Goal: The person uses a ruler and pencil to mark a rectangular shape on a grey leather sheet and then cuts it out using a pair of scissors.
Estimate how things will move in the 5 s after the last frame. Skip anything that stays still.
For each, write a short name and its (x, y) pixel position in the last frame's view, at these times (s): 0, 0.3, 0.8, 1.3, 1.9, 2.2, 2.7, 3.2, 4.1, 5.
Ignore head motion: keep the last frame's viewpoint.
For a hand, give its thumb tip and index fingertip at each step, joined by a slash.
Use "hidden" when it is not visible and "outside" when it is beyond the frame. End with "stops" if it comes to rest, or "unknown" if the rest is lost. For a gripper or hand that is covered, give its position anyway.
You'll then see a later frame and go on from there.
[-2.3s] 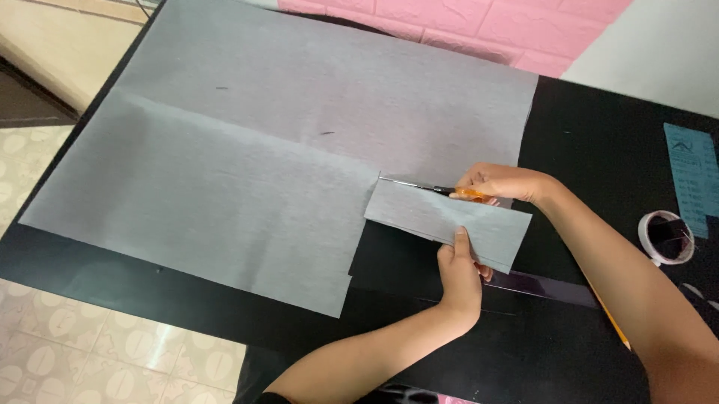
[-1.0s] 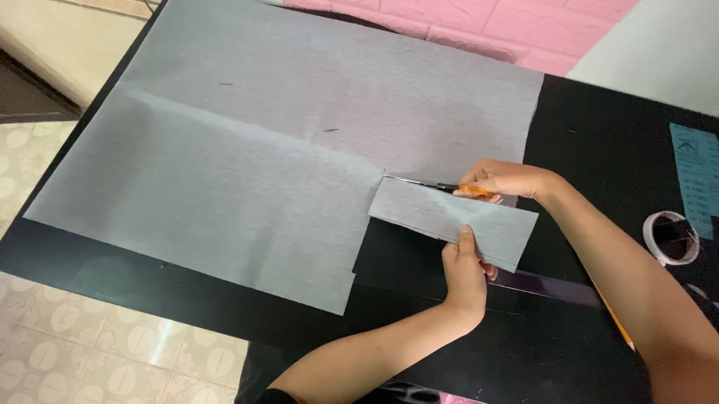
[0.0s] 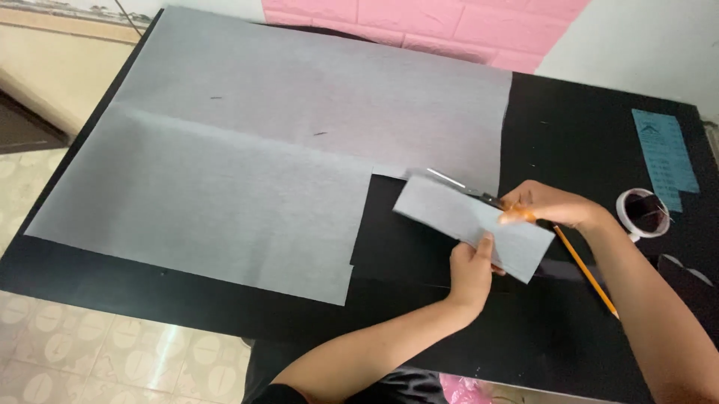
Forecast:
orange-handled scissors: (490, 200) (502, 183) (515, 136) (506, 110) (472, 145) (523, 119) (489, 60) (466, 156) (469, 165) (467, 168)
rectangular grey leather piece: (472, 224) (483, 222) (381, 138) (404, 132) (382, 129) (414, 156) (414, 156) (366, 115) (392, 63) (387, 64)
left hand: (490, 230)/(496, 248) (449, 200)/(450, 184) (370, 113)/(368, 102) (408, 84)/(411, 62) (367, 81)/(362, 64) (348, 147)/(350, 126) (404, 186)/(385, 184) (381, 100)/(378, 108) (418, 53)/(400, 63) (404, 42)/(422, 36)
right hand: (494, 220)/(520, 222) (498, 210)/(530, 212) (493, 160)/(482, 152) (487, 132)/(463, 134) (436, 178)/(444, 167) (484, 145)/(492, 136) (467, 94)/(467, 85) (473, 158)/(436, 185) (464, 188)/(454, 211) (467, 206)/(463, 218)

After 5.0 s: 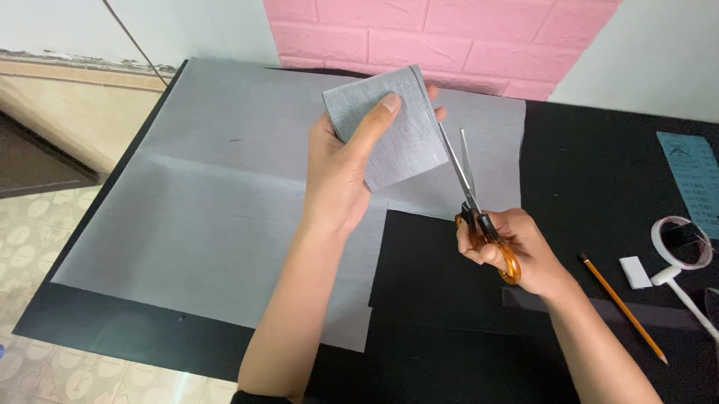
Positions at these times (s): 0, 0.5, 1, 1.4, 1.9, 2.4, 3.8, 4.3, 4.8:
rectangular grey leather piece: (384, 118) (384, 118) (378, 114) (377, 111) (375, 108) (373, 108) (391, 117) (404, 117) (404, 114)
left hand: (400, 98)/(419, 88) (396, 97)/(417, 92) (398, 99)/(414, 93) (399, 102)/(416, 93) (397, 103)/(412, 93) (394, 101)/(409, 94) (423, 121)/(415, 128) (438, 124)/(424, 133) (442, 127)/(427, 128)
right hand: (478, 254)/(476, 262) (475, 258)/(472, 260) (458, 245)/(473, 260) (459, 244)/(478, 261) (458, 243)/(477, 259) (461, 252)/(468, 257) (459, 243)/(479, 265) (456, 246)/(462, 252) (450, 244)/(458, 246)

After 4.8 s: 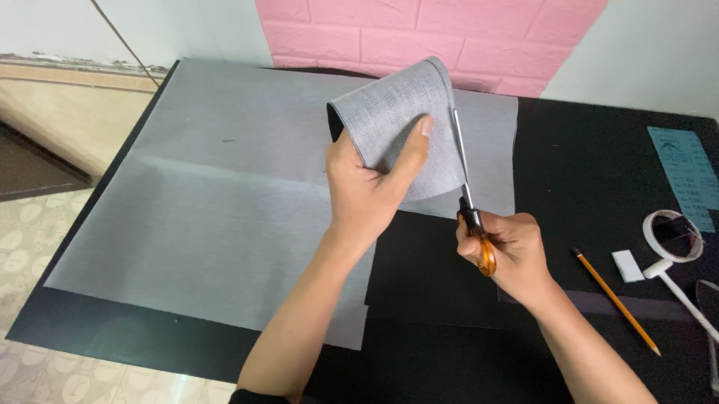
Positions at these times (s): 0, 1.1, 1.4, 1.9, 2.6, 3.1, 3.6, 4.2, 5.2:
orange-handled scissors: (469, 208) (467, 208) (476, 203) (483, 203) (482, 200) (491, 212) (473, 240) (463, 244) (462, 241)
rectangular grey leather piece: (397, 112) (397, 114) (417, 125) (426, 129) (426, 129) (437, 121) (422, 129) (415, 114) (424, 140)
left hand: (434, 124)/(419, 125) (432, 121)/(417, 123) (452, 133)/(433, 137) (460, 143)/(447, 134) (457, 143)/(446, 134) (426, 125)/(438, 112) (439, 134)/(411, 163) (424, 135)/(414, 139) (434, 125)/(416, 158)
right hand: (445, 241)/(453, 243) (445, 241)/(455, 255) (456, 232)/(462, 253) (464, 232)/(473, 254) (460, 229)/(472, 249) (470, 243)/(483, 264) (450, 265)/(461, 281) (442, 270)/(451, 282) (439, 265)/(447, 283)

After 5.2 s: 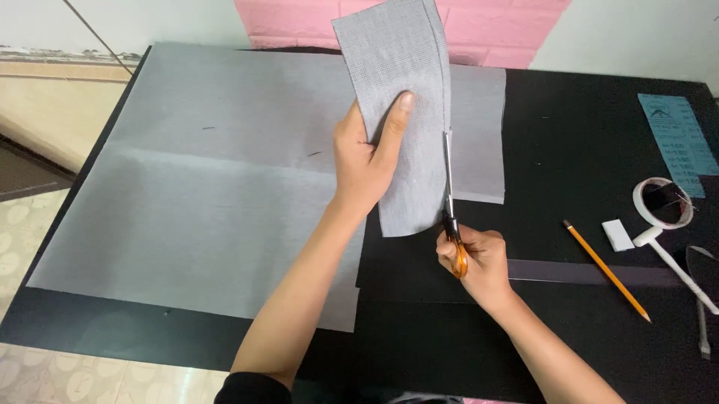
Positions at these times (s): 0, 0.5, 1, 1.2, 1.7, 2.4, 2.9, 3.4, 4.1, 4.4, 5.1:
orange-handled scissors: (451, 218) (450, 218) (450, 218) (457, 211) (461, 212) (463, 213) (445, 217) (457, 216) (455, 215) (456, 214) (466, 211)
rectangular grey leather piece: (401, 112) (401, 111) (402, 112) (419, 120) (426, 127) (425, 129) (391, 130) (422, 151) (423, 153) (422, 153) (434, 159)
left hand: (411, 95)/(394, 132) (408, 99)/(393, 133) (409, 104)/(388, 147) (428, 111)/(399, 153) (431, 113)/(406, 159) (430, 112)/(409, 159) (409, 92)/(381, 124) (434, 114)/(400, 159) (431, 114)/(402, 161) (432, 114)/(402, 162) (447, 125)/(415, 169)
right hand: (427, 244)/(437, 261) (428, 242)/(436, 259) (429, 241)/(437, 262) (436, 236)/(442, 261) (440, 239)/(448, 260) (441, 240)/(447, 257) (431, 243)/(445, 259) (433, 243)/(444, 256) (432, 238)/(442, 251) (433, 236)/(442, 251) (441, 235)/(453, 252)

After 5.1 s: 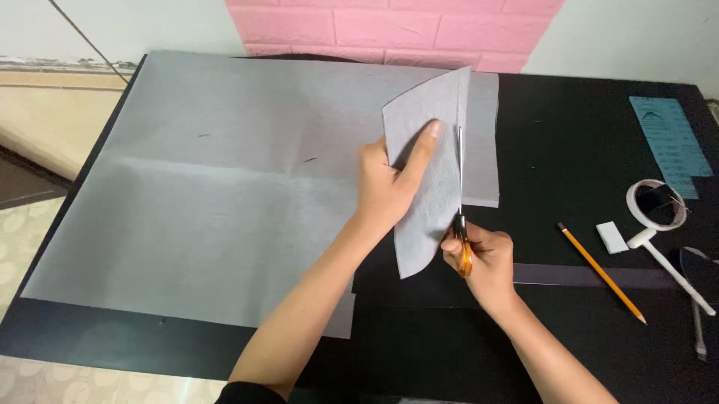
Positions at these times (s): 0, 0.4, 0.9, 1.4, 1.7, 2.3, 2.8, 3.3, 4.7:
orange-handled scissors: (461, 217) (462, 215) (461, 212) (467, 210) (473, 208) (473, 208) (479, 206) (481, 204) (523, 191)
rectangular grey leather piece: (427, 166) (431, 167) (429, 166) (437, 172) (445, 176) (441, 178) (449, 177) (451, 183) (392, 195)
left hand: (439, 133)/(408, 176) (445, 136)/(412, 178) (443, 136)/(413, 178) (450, 138)/(418, 178) (461, 143)/(425, 186) (462, 142)/(432, 181) (473, 151)/(439, 187) (473, 156)/(441, 192) (412, 150)/(394, 173)
right hand: (436, 241)/(448, 258) (439, 238)/(450, 256) (436, 234)/(448, 254) (444, 232)/(454, 259) (449, 231)/(456, 254) (450, 230)/(460, 253) (457, 224)/(461, 251) (460, 225)/(465, 253) (497, 196)/(473, 229)

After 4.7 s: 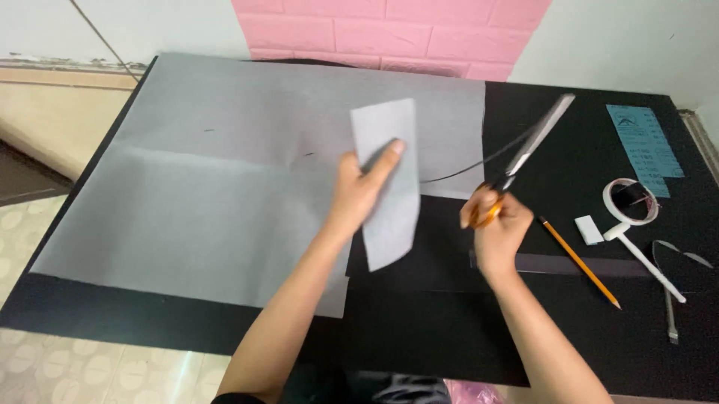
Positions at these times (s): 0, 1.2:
orange-handled scissors: (508, 177) (548, 158)
rectangular grey leather piece: (389, 183) (354, 186)
left hand: (406, 140)/(391, 163) (354, 182)/(361, 179)
right hand: (484, 182)/(464, 215) (520, 177)/(542, 183)

